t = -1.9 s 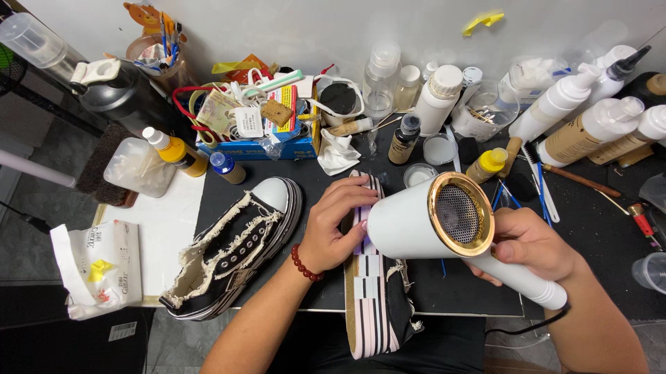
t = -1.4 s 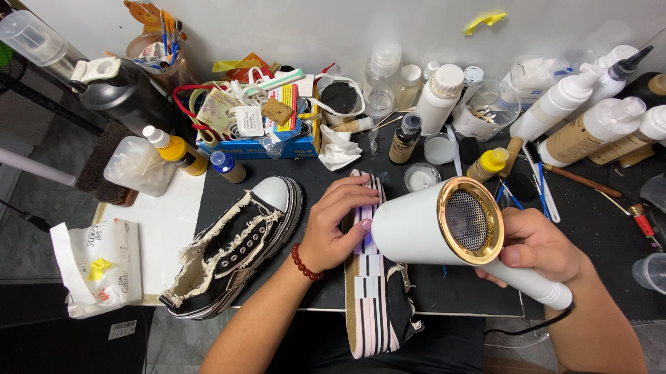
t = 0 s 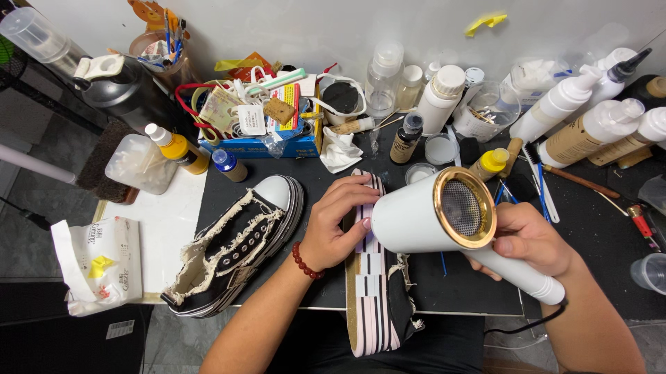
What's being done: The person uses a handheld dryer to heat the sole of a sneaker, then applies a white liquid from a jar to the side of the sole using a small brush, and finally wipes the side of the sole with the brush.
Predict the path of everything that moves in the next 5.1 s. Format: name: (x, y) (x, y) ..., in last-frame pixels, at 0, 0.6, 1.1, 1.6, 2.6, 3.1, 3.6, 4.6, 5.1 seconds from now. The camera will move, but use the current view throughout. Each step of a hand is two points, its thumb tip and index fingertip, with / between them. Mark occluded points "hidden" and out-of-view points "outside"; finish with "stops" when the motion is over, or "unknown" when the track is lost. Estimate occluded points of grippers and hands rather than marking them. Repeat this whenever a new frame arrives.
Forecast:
white and gold hair dryer: (437, 215) (438, 213) (435, 227) (443, 226) (456, 257) (468, 253) (425, 258) (415, 270) (415, 253)
black canvas sneaker with striped platform sole: (377, 267) (374, 268) (376, 270) (373, 268) (373, 274) (373, 277) (370, 280) stops
left hand: (369, 220)/(375, 200) (369, 222)/(374, 200) (368, 222)/(375, 201) (369, 220)/(374, 200) (368, 219)/(372, 192) (367, 218)/(363, 206) (366, 223)/(368, 200) (363, 220)/(365, 182) (352, 225)/(364, 184)
right hand: (505, 242)/(469, 239) (509, 246)/(466, 240) (506, 260)/(465, 248) (519, 260)/(478, 244) (515, 293)/(503, 296) (499, 321)/(489, 296) (470, 306)/(464, 274) (469, 304)/(469, 278) (465, 297)/(466, 265)

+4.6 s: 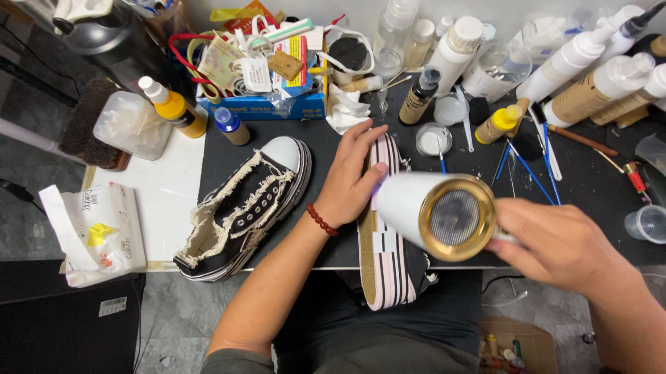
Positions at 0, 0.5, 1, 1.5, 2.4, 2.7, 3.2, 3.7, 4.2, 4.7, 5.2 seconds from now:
white and gold hair dryer: (438, 213) (439, 196) (435, 194) (437, 185) (431, 190) (457, 163) (477, 189) (469, 174) (468, 176) (473, 181) (459, 195)
left hand: (383, 168)/(383, 128) (372, 172)/(383, 130) (369, 175)/(382, 132) (364, 175)/(378, 130) (364, 174)/(373, 127) (363, 173)/(365, 121) (365, 177)/(369, 125) (375, 173)/(375, 128) (379, 172)/(379, 131) (370, 177)/(371, 129) (360, 178)/(364, 122)
right hand: (493, 242)/(495, 216) (490, 235)/(493, 203) (490, 234)/(492, 201) (485, 228)/(490, 201) (483, 232)/(488, 203) (494, 212)/(507, 187) (511, 237)/(516, 215) (499, 220)/(504, 192) (502, 223)/(508, 201) (504, 228)/(513, 206) (489, 234)/(496, 215)

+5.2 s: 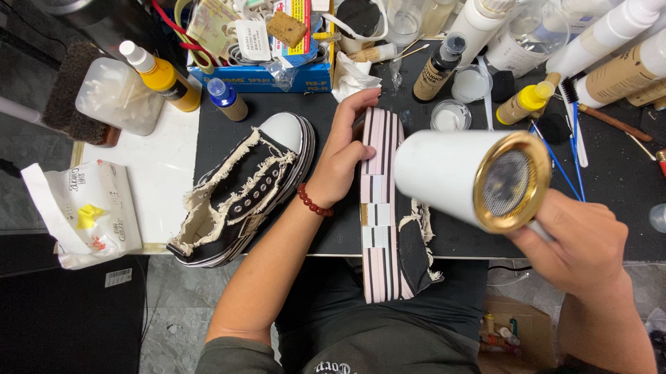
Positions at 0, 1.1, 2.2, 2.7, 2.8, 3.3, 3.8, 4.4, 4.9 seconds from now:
white and gold hair dryer: (473, 177) (485, 226) (459, 209) (446, 219) (457, 200) (459, 191) (449, 209) (457, 194) (452, 193)
left hand: (367, 154)/(375, 92) (373, 162)/(379, 100) (387, 159)/(382, 101) (382, 154)/(382, 104) stops
right hand: (502, 219)/(512, 200) (526, 247)/(534, 226) (502, 244)/(508, 222) (497, 246)/(497, 219) (502, 238)/(507, 212) (501, 232)/(510, 205) (504, 242)/(504, 216) (502, 230)/(507, 202) (506, 232)/(506, 200)

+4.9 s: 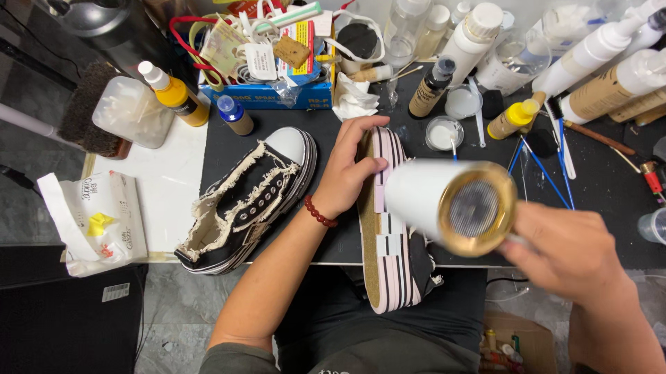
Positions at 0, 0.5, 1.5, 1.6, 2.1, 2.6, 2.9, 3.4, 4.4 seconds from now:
white and gold hair dryer: (451, 204) (454, 191) (442, 228) (438, 238) (445, 225) (443, 219) (449, 224) (445, 223) (456, 195)
black canvas sneaker with striped platform sole: (389, 221) (392, 224) (390, 237) (386, 239) (390, 238) (393, 237) (392, 238) (393, 236) (396, 225)
right hand: (504, 240)/(502, 210) (497, 232)/(501, 203) (483, 263)/(494, 234) (485, 268)/(494, 241) (495, 262)/(499, 234) (489, 256)/(491, 231) (496, 258)/(501, 232) (493, 252)/(490, 231) (485, 234)/(493, 214)

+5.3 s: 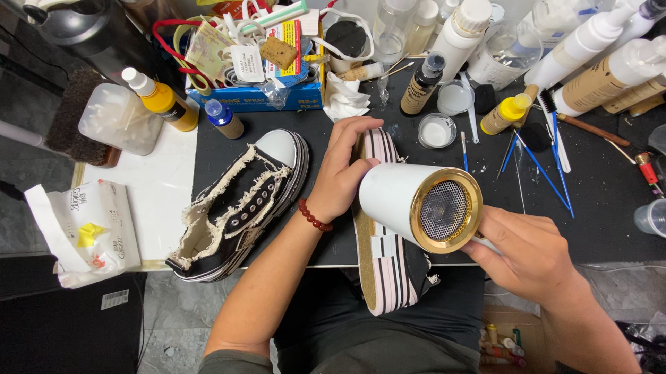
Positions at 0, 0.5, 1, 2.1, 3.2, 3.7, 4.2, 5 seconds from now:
white and gold hair dryer: (421, 205) (433, 201) (424, 230) (450, 196) (441, 193) (417, 223) (448, 193) (466, 215)
black canvas sneaker with striped platform sole: (384, 230) (387, 225) (373, 232) (383, 224) (385, 224) (379, 242) (384, 225) (380, 225)
left hand: (373, 164)/(379, 127) (372, 164)/(378, 124) (370, 164)/(375, 125) (355, 169)/(362, 114) (361, 166)/(367, 120) (362, 167)/(370, 120) (363, 166)/(369, 121) (358, 170)/(367, 125)
right hand: (465, 241)/(467, 217) (478, 236)/(481, 211) (478, 261)/(480, 233) (486, 239)/(491, 215) (479, 242)/(484, 211) (468, 259)/(468, 227) (479, 237)/(490, 207) (497, 259)/(503, 245)

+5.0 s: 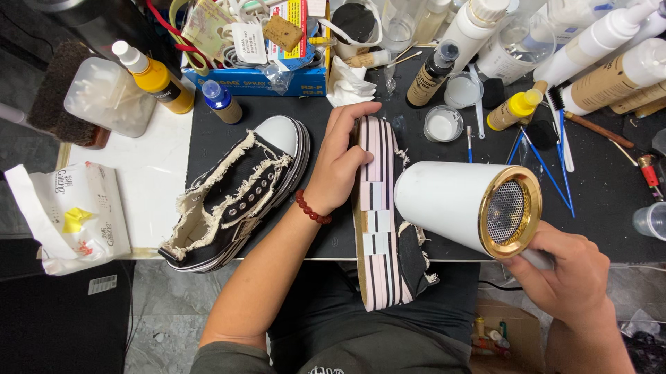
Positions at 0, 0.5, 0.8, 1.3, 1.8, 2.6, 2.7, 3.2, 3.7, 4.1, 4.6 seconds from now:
white and gold hair dryer: (468, 206) (595, 160) (614, 183) (631, 176) (604, 173) stops
black canvas sneaker with striped platform sole: (386, 215) (389, 211) (393, 213) (393, 217) (391, 217) (390, 218) (386, 217) (375, 205) (371, 199) (372, 197) (380, 202)
small blue-handled paintbrush: (469, 154) (469, 154) (469, 154) (469, 154) (500, 166) (492, 169) (491, 170) (487, 166) (494, 128) (501, 96) (508, 86)
left hand: (365, 157)/(377, 108) (367, 156)/(377, 108) (368, 156)/(378, 105) (369, 159)/(380, 108) (365, 159)/(376, 109) (365, 165)/(373, 117) (363, 165)/(371, 118) (354, 163)/(363, 124) stops
right hand: (502, 254)/(509, 240) (590, 221)/(623, 213) (592, 235)/(632, 226) (609, 224)/(635, 217) (478, 189)/(487, 175) (483, 189)/(494, 170) (484, 190)/(495, 169) (507, 201)/(507, 194) (517, 125)/(505, 127) (539, 104)/(520, 119) (499, 96)/(492, 108)

